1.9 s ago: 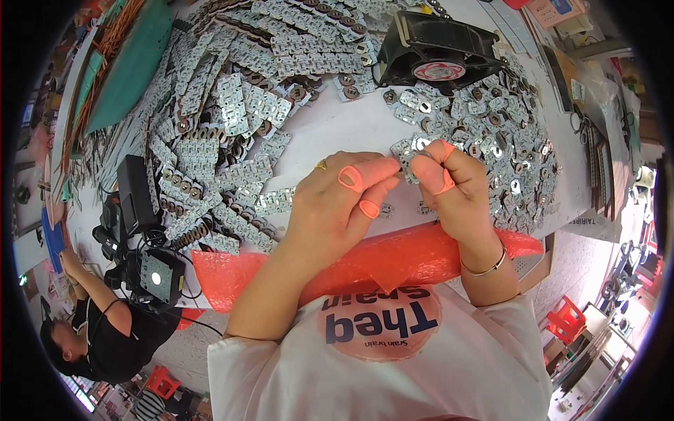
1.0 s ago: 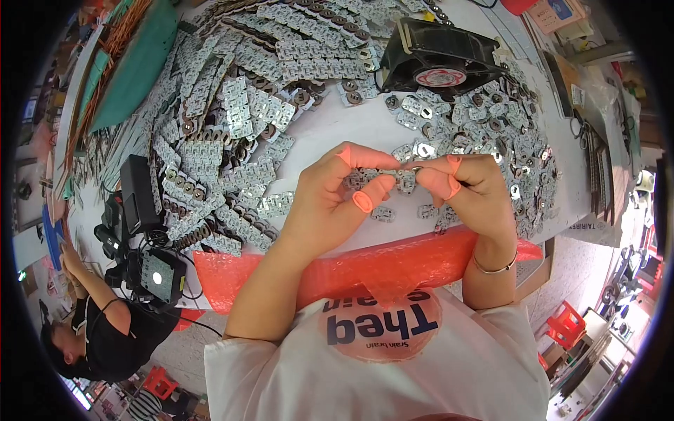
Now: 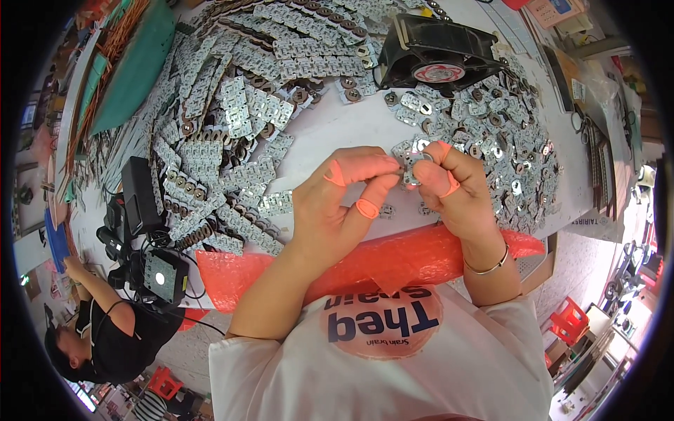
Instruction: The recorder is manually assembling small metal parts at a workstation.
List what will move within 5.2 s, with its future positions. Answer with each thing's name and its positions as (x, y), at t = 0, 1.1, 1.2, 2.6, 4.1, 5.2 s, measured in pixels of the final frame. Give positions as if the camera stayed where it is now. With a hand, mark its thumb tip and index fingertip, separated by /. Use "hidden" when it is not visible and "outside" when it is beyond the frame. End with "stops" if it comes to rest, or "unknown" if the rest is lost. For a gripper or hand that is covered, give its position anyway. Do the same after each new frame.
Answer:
metal clip strip: (398, 172) (384, 165) (384, 165) (409, 174) (406, 171) (403, 167)
left hand: (382, 181)/(384, 164) (386, 175)/(385, 155) (387, 174)/(386, 155) (389, 182)/(391, 166) (391, 178)/(392, 163) (396, 177)/(401, 155)
right hand: (417, 170)/(419, 187) (427, 163)/(422, 155) (429, 161)/(424, 154) (419, 164)/(419, 169) (418, 162)/(416, 168) (424, 165)/(418, 163)

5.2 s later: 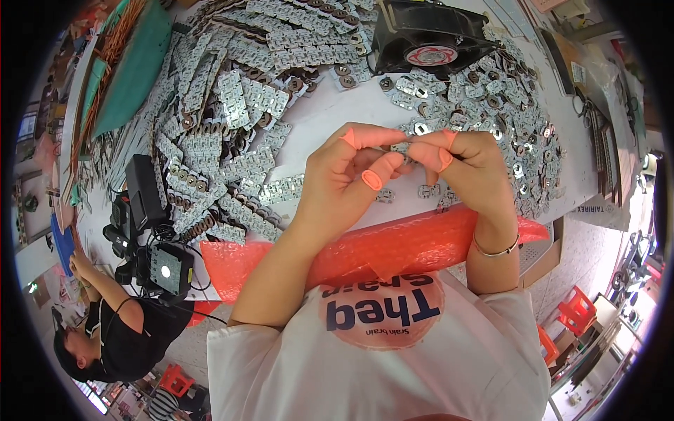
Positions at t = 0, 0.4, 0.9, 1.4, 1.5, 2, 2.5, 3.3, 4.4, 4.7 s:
metal clip strip: (399, 151) (400, 167) (418, 149) hidden hidden hidden hidden hidden hidden hidden
metal clip strip: (283, 189) (283, 189) (283, 189) (311, 187) (327, 182) (343, 148) (347, 153) (361, 177) (382, 155) (384, 148)
small metal ring tool: (412, 139) (408, 145) (403, 153) (398, 160) (397, 161) (378, 187) (399, 144) (405, 159) hidden hidden
left hand: (392, 160)/(396, 138) (384, 164)/(393, 143) (408, 173)/(395, 148) (308, 193)/(305, 167) (324, 193)/(318, 164) (369, 147)/(344, 125) (360, 134)/(324, 109) (377, 184)/(375, 172) (384, 161)/(379, 151) (383, 158)/(380, 145)
right hand: (420, 147)/(414, 147) (412, 148)/(408, 160) (436, 126)/(430, 136) (389, 183)/(387, 184) (402, 164)/(399, 166) (394, 173)/(384, 177) (409, 146)/(402, 146) (409, 169)/(405, 168) (414, 141)/(415, 152) (414, 142)/(414, 152)

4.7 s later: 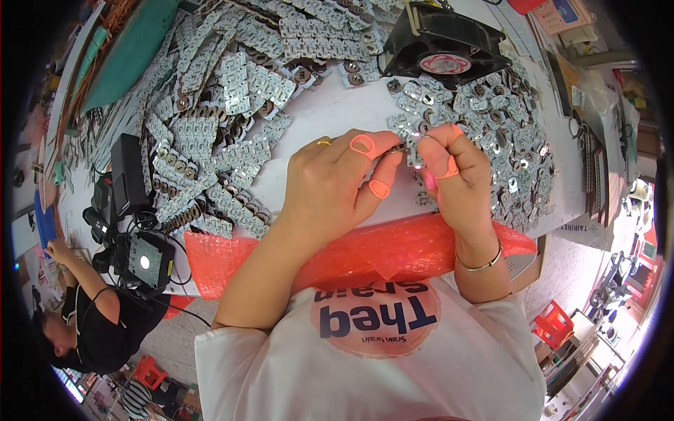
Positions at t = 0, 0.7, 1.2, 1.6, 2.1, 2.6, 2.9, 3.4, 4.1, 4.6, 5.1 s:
metal clip strip: (396, 149) (378, 169) (390, 186) (362, 179) (383, 148) (414, 150) (379, 142) (370, 158) (372, 156) (374, 151) (392, 156)
small metal ring tool: hidden (412, 151) hidden hidden hidden hidden hidden (400, 148) hidden hidden (420, 140)
left hand: (387, 160)/(386, 146) (384, 175)/(384, 157) (392, 179)/(387, 163) (395, 173)/(391, 155) (392, 156)/(387, 137) (396, 157)/(396, 141) (386, 149)/(386, 128) (382, 163)/(381, 145) (382, 170)/(382, 151) (383, 156)/(383, 140) (389, 161)/(393, 143)
right hand: (421, 148)/(418, 157) (424, 159)/(419, 158) (416, 167)/(413, 168) (423, 141)/(425, 151) (417, 139)/(415, 152) (423, 133)/(422, 148) (419, 144)/(417, 152) (411, 163)/(411, 163) (414, 153)/(418, 163) (416, 143)/(414, 155) (425, 145)/(423, 154)

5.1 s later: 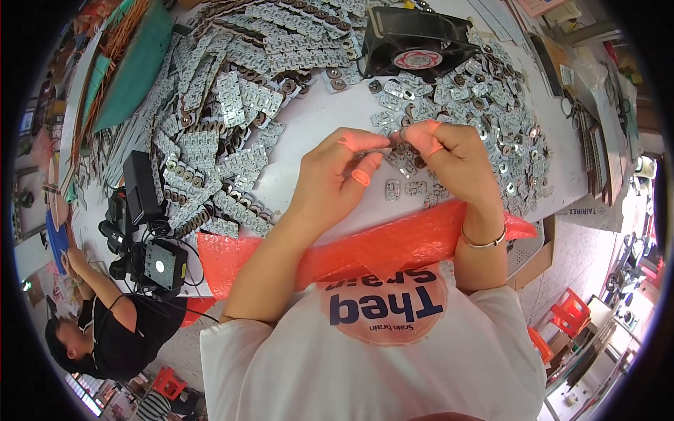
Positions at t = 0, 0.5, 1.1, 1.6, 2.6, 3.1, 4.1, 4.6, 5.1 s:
metal clip strip: (374, 152) (359, 158) (365, 145) (380, 152) (381, 148) (380, 151) (390, 146) hidden hidden
metal clip strip: (242, 161) (242, 161) (242, 161) (242, 161) (242, 161) (242, 161) (242, 161) (263, 159) (288, 156)
metal clip strip: (268, 137) (268, 137) (268, 137) (268, 137) (268, 137) (268, 137) (268, 137) (272, 157) (278, 181)
small metal ring tool: (403, 135) hidden hidden hidden hidden hidden hidden hidden (375, 166)
left hand: (375, 157)/(377, 139) (369, 164)/(364, 146) (369, 152)/(366, 134) (374, 157)/(377, 142) (370, 155)/(365, 143) (371, 158)/(368, 144) (384, 166)/(371, 143) (334, 163)/(335, 146) (293, 174)/(276, 141)
right hand: (408, 139)/(409, 148) (389, 157)/(388, 158) (397, 141)/(400, 150) (402, 138)/(403, 141) (394, 146)/(395, 151) (400, 142)/(397, 147) (397, 132)/(393, 142) (405, 149)/(399, 155) (380, 158)/(377, 165)

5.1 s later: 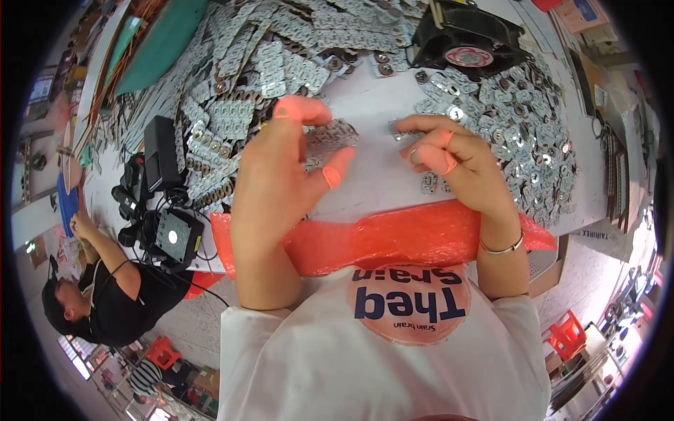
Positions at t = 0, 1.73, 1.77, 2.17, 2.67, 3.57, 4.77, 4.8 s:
metal clip strip: (329, 135) (389, 168) (388, 167) (396, 177) (405, 142) (405, 153) (425, 149) (424, 149)
metal clip strip: (315, 160) (317, 131) stops
small metal ring tool: (415, 157) (418, 161) (416, 160) (444, 161) (442, 154) (438, 144) hidden hidden
left hand: (331, 154)/(317, 117) (397, 177)/(391, 162) (398, 175)/(392, 160) (409, 191)/(410, 176) (400, 152)/(400, 137) (412, 160)/(408, 142) (416, 153)/(414, 138) (416, 154)/(415, 139)
right hand: (421, 149)/(416, 156) (431, 168)/(426, 168) (427, 168)/(422, 166) (446, 158)/(440, 168) (436, 138)/(438, 143) (447, 150)/(439, 148) (444, 140)/(441, 142) (443, 140)/(439, 142)

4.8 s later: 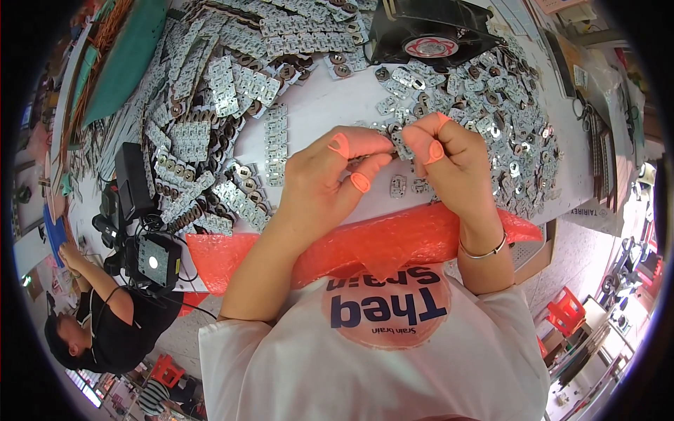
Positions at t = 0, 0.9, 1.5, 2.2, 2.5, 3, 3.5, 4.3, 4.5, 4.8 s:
metal clip strip: (385, 155) (365, 165) (376, 140) (394, 135) (402, 133) (371, 144) (372, 141) (390, 148) (390, 150) (380, 150)
left hand: (381, 158)/(378, 143) (380, 172)/(379, 148) (381, 148)/(378, 128) (405, 143)/(410, 129) (413, 146)/(411, 125) (382, 156)/(377, 132) (375, 153)/(373, 133) (387, 160)/(382, 134) stops
right hand: (410, 141)/(407, 142) (410, 151)/(410, 163) (414, 130)/(412, 141) (445, 107)/(442, 119) (440, 130)/(438, 141) (422, 129)/(415, 142) (411, 139)/(409, 150) (416, 152)/(410, 151) (410, 153)/(407, 158) (428, 135)/(418, 152)

